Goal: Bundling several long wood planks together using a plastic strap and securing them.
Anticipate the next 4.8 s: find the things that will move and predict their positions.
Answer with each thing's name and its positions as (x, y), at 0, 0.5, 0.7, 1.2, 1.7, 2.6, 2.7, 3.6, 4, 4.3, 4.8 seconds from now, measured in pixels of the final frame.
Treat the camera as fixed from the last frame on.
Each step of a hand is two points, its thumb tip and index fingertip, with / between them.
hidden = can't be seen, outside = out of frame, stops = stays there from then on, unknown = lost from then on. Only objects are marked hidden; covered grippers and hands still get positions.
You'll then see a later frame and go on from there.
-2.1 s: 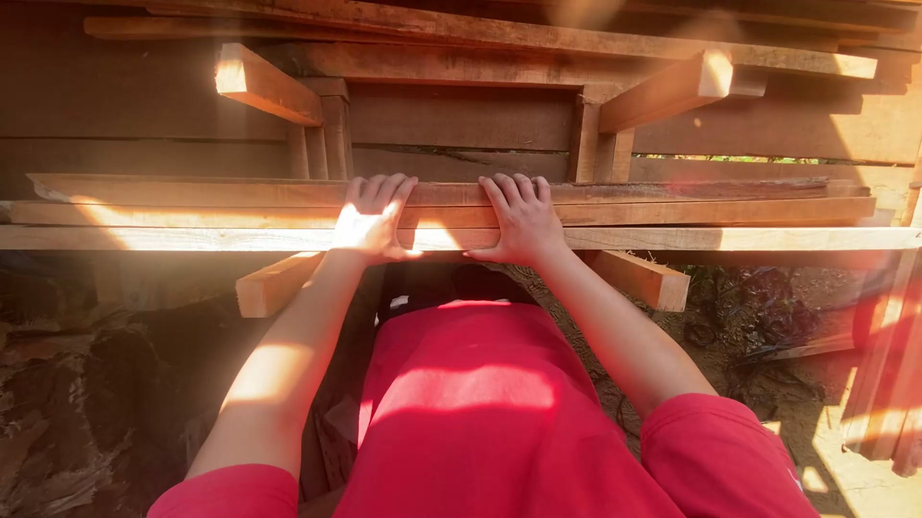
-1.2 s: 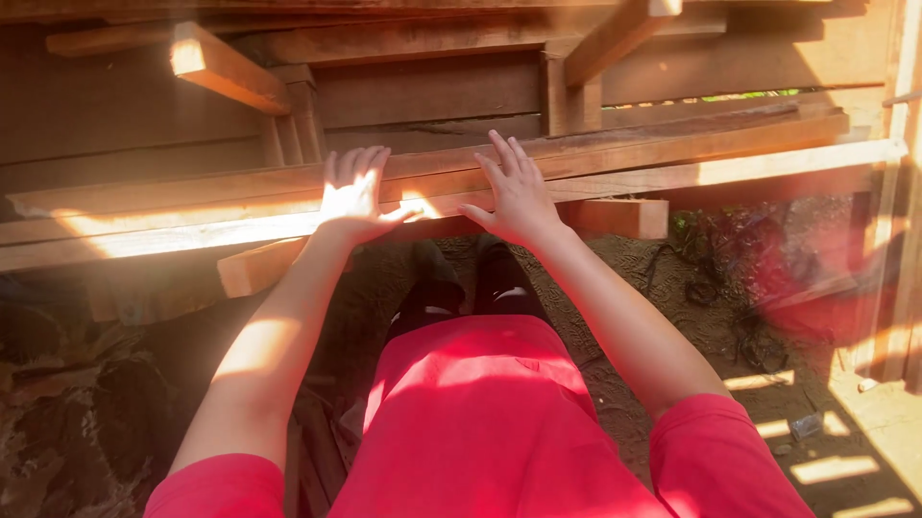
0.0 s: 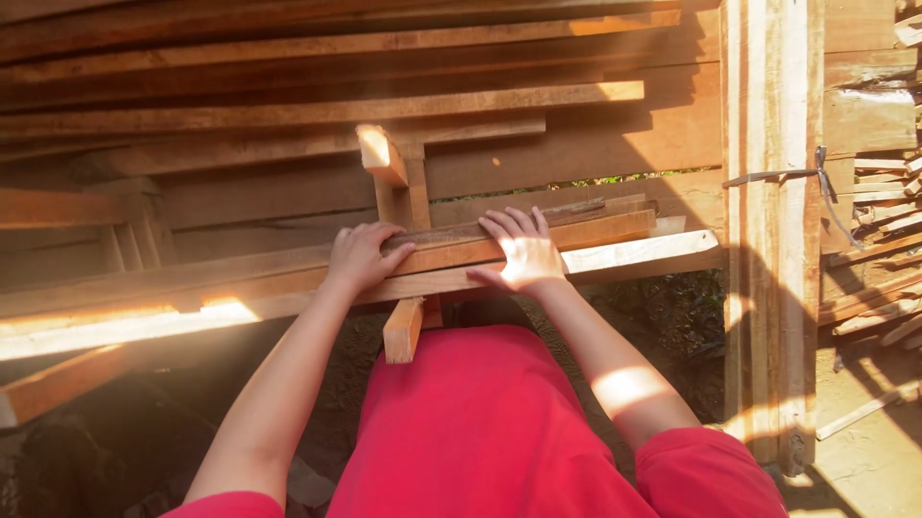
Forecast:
bundle of long wood planks: (331, 276) (337, 277) (362, 270) (422, 268) (421, 265) (426, 265) (426, 264) (427, 263) (430, 265) (432, 262) (423, 264)
left hand: (407, 249)/(402, 235) (406, 250)/(398, 233) (423, 250)/(408, 231) (551, 235)/(529, 210) (583, 246)/(562, 206) (602, 243)/(595, 222) (604, 244)/(596, 222) (615, 262)/(604, 220) (611, 264)/(598, 221) (615, 270)/(602, 217) (669, 270)/(656, 208)
right hand: (468, 274)/(480, 219) (470, 268)/(481, 221) (493, 264)/(490, 224) (643, 215)/(652, 192) (702, 190)/(666, 210) (673, 203)/(663, 204) (677, 204)/(665, 205) (685, 221)/(659, 231) (678, 230)/(660, 238) (693, 247)/(674, 253) (620, 276)/(617, 266)

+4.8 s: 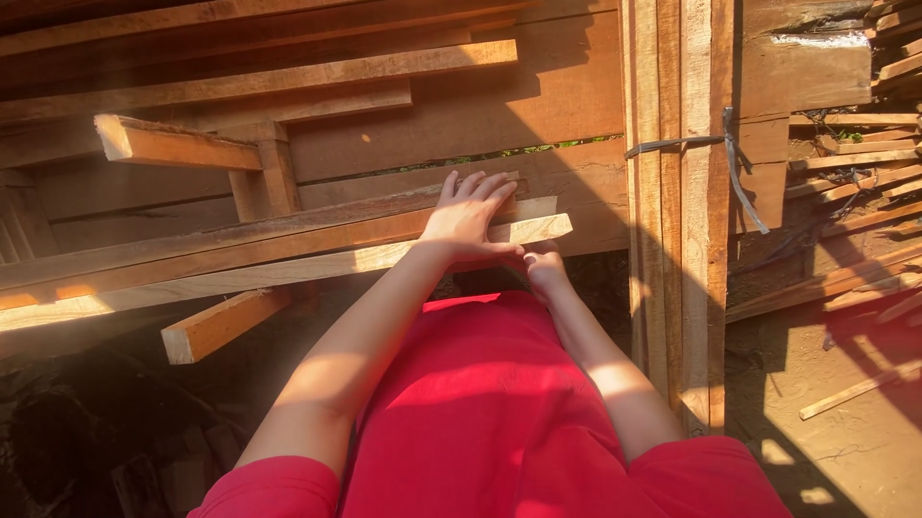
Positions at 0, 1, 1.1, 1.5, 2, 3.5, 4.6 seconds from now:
left hand: (520, 254)/(513, 185) (491, 223)/(491, 198) (499, 221)/(499, 196) (518, 202)/(523, 194) (427, 206)/(426, 189) (442, 163)/(429, 186) (460, 251)/(435, 177)
right hand: (518, 255)/(520, 243) (554, 192)/(544, 182) (566, 188)/(550, 184) (563, 185)/(547, 182) (516, 180)/(521, 185) (534, 168)/(526, 178) (527, 168)/(527, 174)

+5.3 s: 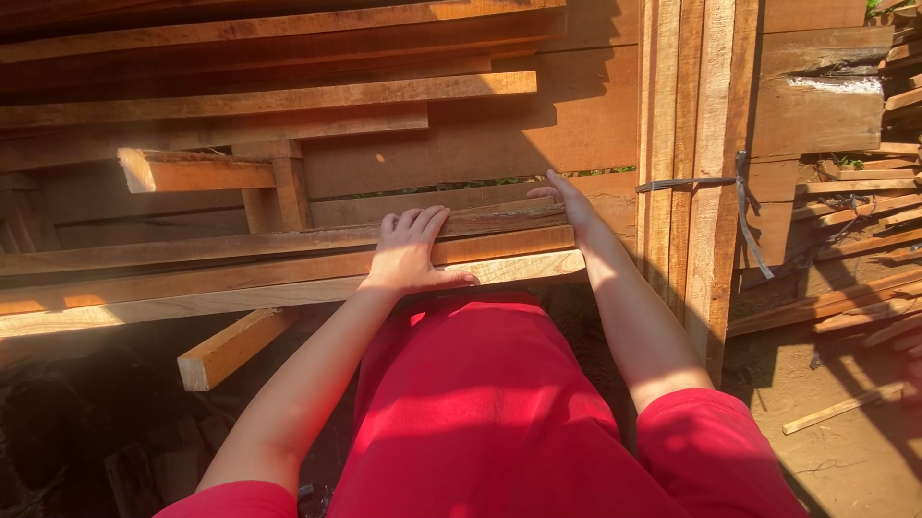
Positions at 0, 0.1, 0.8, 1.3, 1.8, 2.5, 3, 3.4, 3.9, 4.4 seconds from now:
left hand: (473, 280)/(451, 210) (473, 281)/(448, 211) (453, 290)/(458, 214) (460, 284)/(461, 211) (462, 292)/(465, 212) (466, 290)/(463, 215) (466, 291)/(463, 217) (469, 293)/(464, 215) (460, 287)/(465, 212) (464, 287)/(464, 213)
right hand: (558, 171)/(540, 193) (554, 172)/(537, 192) (580, 206)/(537, 222) (534, 273)/(531, 253) (528, 280)/(540, 246) (516, 278)/(521, 271) (546, 272)/(546, 259) (530, 276)/(532, 256) (534, 271)/(536, 252) (593, 217)/(560, 223)

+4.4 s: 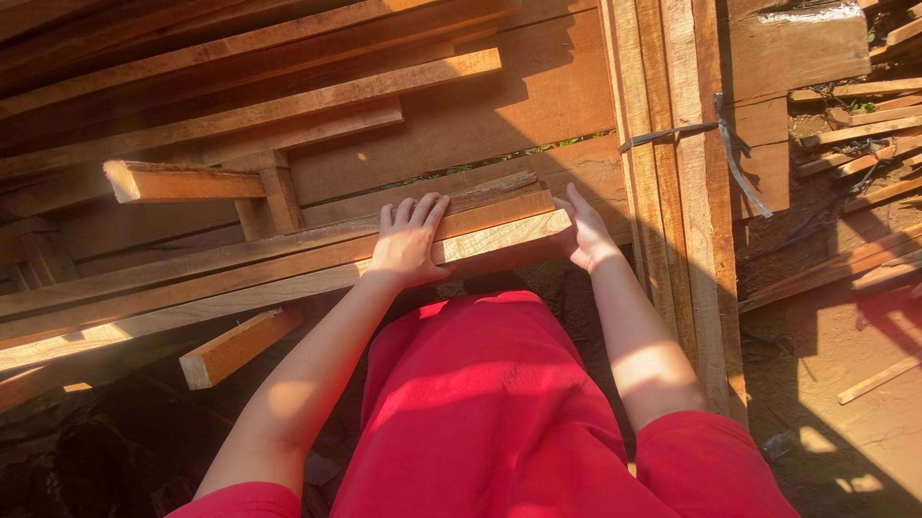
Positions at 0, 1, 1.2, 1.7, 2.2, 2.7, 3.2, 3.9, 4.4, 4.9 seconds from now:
bundle of long wood planks: (274, 269) (262, 272) (268, 269) (266, 270) (268, 271) (270, 272) (259, 276) (170, 298) (141, 305) (144, 307)
left hand: (454, 269)/(444, 196) (460, 274)/(445, 199) (467, 273)/(451, 198) (467, 269)/(461, 195) (465, 272)/(459, 194) (470, 268)/(462, 196) (432, 238)/(412, 196) (297, 241)/(299, 220) (139, 286)/(119, 265) (144, 290)/(139, 277)
right hand: (577, 185)/(548, 198) (540, 161)/(532, 166) (541, 157)/(523, 165) (537, 142)/(513, 152) (527, 163)/(526, 159) (524, 176)/(525, 166) (462, 218)/(468, 190) (331, 251)/(326, 231) (210, 261)/(230, 236) (217, 269)/(237, 253)

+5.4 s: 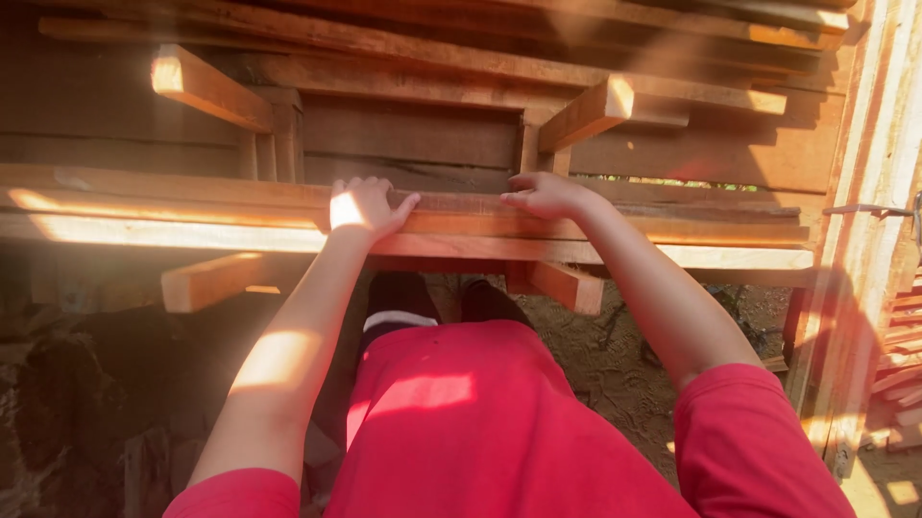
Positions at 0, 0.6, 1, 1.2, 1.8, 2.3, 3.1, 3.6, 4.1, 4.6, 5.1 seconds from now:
bundle of long wood planks: (403, 224) (387, 230) (388, 232) (383, 234) (375, 237) (313, 236) (305, 234) (292, 226) (227, 237) (182, 229) (186, 219)
left hand: (415, 196)/(387, 193) (367, 182)/(360, 199) (356, 184)/(355, 205) (351, 186)/(353, 205) (357, 169)/(357, 166) (191, 168)/(188, 156) (161, 238)/(147, 178) (99, 199)/(90, 177) outside outside outside
right hand: (506, 201)/(511, 186) (403, 179)/(424, 193) (398, 183)/(425, 198) (397, 185)/(424, 198) (385, 164)/(375, 156) (207, 188)/(224, 169) (175, 207)/(218, 186) (150, 187)/(183, 170) outside outside outside

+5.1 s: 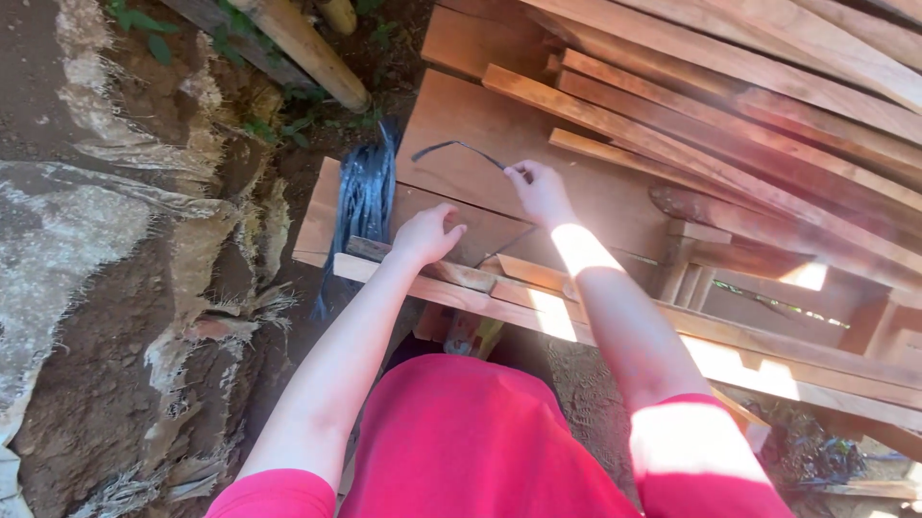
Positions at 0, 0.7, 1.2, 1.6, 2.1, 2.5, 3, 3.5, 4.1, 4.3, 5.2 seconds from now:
bundle of long wood planks: (634, 324) (679, 345) (672, 341) (680, 338) (680, 338) (680, 338) (692, 345) (702, 349) (702, 347) (712, 354) (757, 373)
black plastic strap: (493, 161) (704, 264) (668, 227) (647, 206) (640, 203) (635, 203) (648, 245) (671, 258) (684, 256) (686, 256) (680, 310)
left hand: (458, 229)/(452, 215) (579, 290)/(574, 277) (606, 290)/(589, 277) (567, 339)/(557, 325) (546, 327)/(532, 316) (594, 352)/(582, 351) (616, 359)/(607, 370) (619, 353)/(611, 357) (621, 352)/(621, 361) (619, 343)/(613, 361) (643, 357)/(627, 379)
right hand: (510, 173)/(510, 174) (764, 153)/(762, 139) unknown

